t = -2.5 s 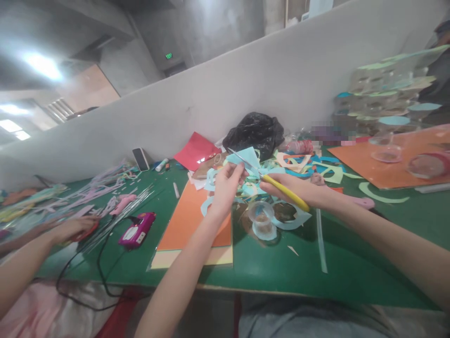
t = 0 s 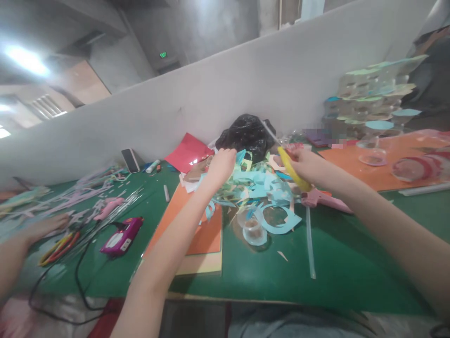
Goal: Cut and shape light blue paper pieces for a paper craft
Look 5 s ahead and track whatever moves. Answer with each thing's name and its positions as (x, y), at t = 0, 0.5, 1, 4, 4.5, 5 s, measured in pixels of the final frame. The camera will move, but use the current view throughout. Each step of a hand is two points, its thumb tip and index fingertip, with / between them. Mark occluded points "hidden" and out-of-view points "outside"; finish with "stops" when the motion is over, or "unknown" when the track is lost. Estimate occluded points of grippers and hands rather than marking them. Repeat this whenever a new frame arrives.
scissors with yellow and red handles: (285, 159) (260, 192) stops
light blue paper piece: (240, 157) (234, 174) (243, 174) (232, 174) stops
pink hot glue gun: (325, 199) (325, 199) (325, 199) (348, 161) (321, 198) (304, 201)
left hand: (233, 156)/(235, 162) (232, 175)/(235, 176) (239, 173)/(242, 173) (218, 169)/(221, 175) stops
right hand: (272, 160)/(286, 168) (256, 177)/(260, 176) (250, 178)/(252, 182) (334, 175)/(348, 191) (305, 212)/(323, 242) (291, 219)/(315, 247)

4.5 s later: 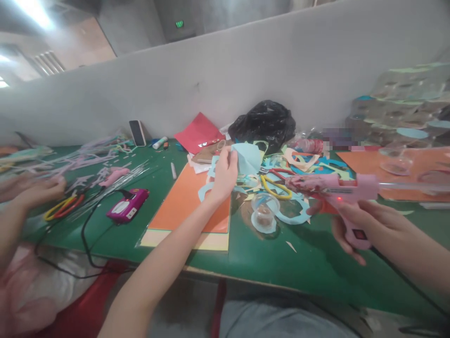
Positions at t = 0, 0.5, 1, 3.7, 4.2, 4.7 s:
pink hot glue gun: (345, 194) (321, 196) (319, 194) hidden hidden (322, 195)
right hand: (334, 204)/(340, 237) (311, 210)/(327, 241) (309, 207)/(322, 236) unknown

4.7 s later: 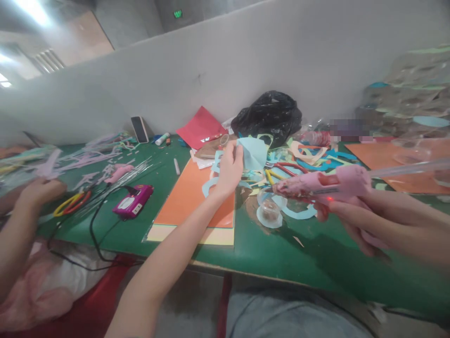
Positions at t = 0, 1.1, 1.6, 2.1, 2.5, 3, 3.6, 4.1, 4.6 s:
light blue paper piece: (253, 153) (252, 153) (253, 151) (283, 142) (290, 171) (274, 195) (271, 196) (260, 196) (260, 196)
pink hot glue gun: (333, 188) (338, 185) (332, 191) (349, 196) stops
left hand: (241, 143)/(243, 149) (238, 143)/(241, 148) (240, 143)/(239, 146) (256, 145)/(251, 149) (260, 157)/(248, 180) (255, 184)/(241, 203) (254, 185)/(244, 203) (240, 175)/(240, 194) (239, 174)/(238, 190)
right hand: (329, 209)/(356, 244) (338, 205)/(365, 236) (337, 197)/(333, 190) (298, 149)/(296, 166) (299, 163)/(295, 166) (284, 182)/(279, 180) (283, 182)/(280, 170) (259, 228)/(253, 187) (260, 227)/(250, 193)

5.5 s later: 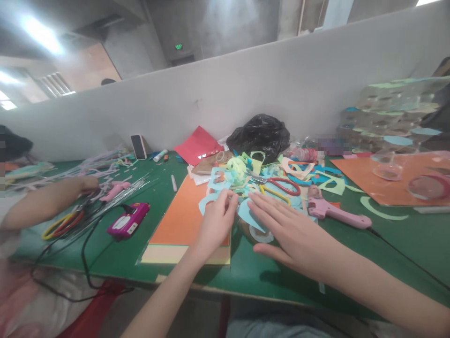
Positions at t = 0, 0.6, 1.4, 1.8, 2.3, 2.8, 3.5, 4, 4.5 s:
scissors with yellow and red handles: (274, 188) (274, 188) (274, 188) (273, 181) (273, 190) (280, 177) (296, 191) (296, 190) (299, 193)
light blue paper piece: (253, 213) (253, 213) (265, 210) (259, 194) (245, 177) (240, 168) (235, 168) (237, 171) (238, 172)
small clear plastic cup: (260, 233) (260, 233) (264, 229) (268, 213) (255, 197) (247, 186) (240, 186) (241, 189) (242, 192)
left hand: (237, 196)/(236, 205) (232, 193)/(235, 204) (260, 206)/(257, 201) (254, 196)/(256, 193) (239, 178)/(243, 177) (232, 169)/(235, 170) (236, 171)/(235, 164) (239, 174)/(237, 167) (239, 175)/(236, 177)
right hand: (252, 247)/(245, 208) (255, 246)/(247, 210) (284, 178)/(282, 184) (275, 193)/(275, 188) (274, 189)/(278, 186) (273, 180)/(281, 183) (277, 184)/(283, 206) (274, 180)/(281, 201) (277, 190)/(287, 208)

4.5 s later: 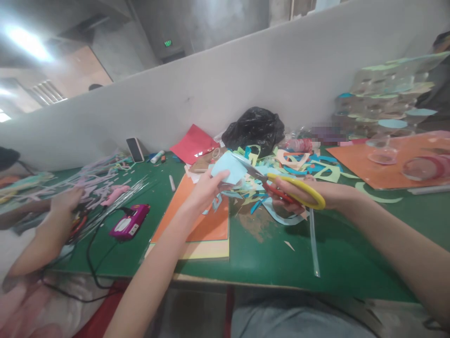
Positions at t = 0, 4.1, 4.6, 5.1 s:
right hand: (268, 183)/(281, 199) (269, 185)/(290, 210) (265, 184)/(291, 210) (266, 180)/(283, 207)

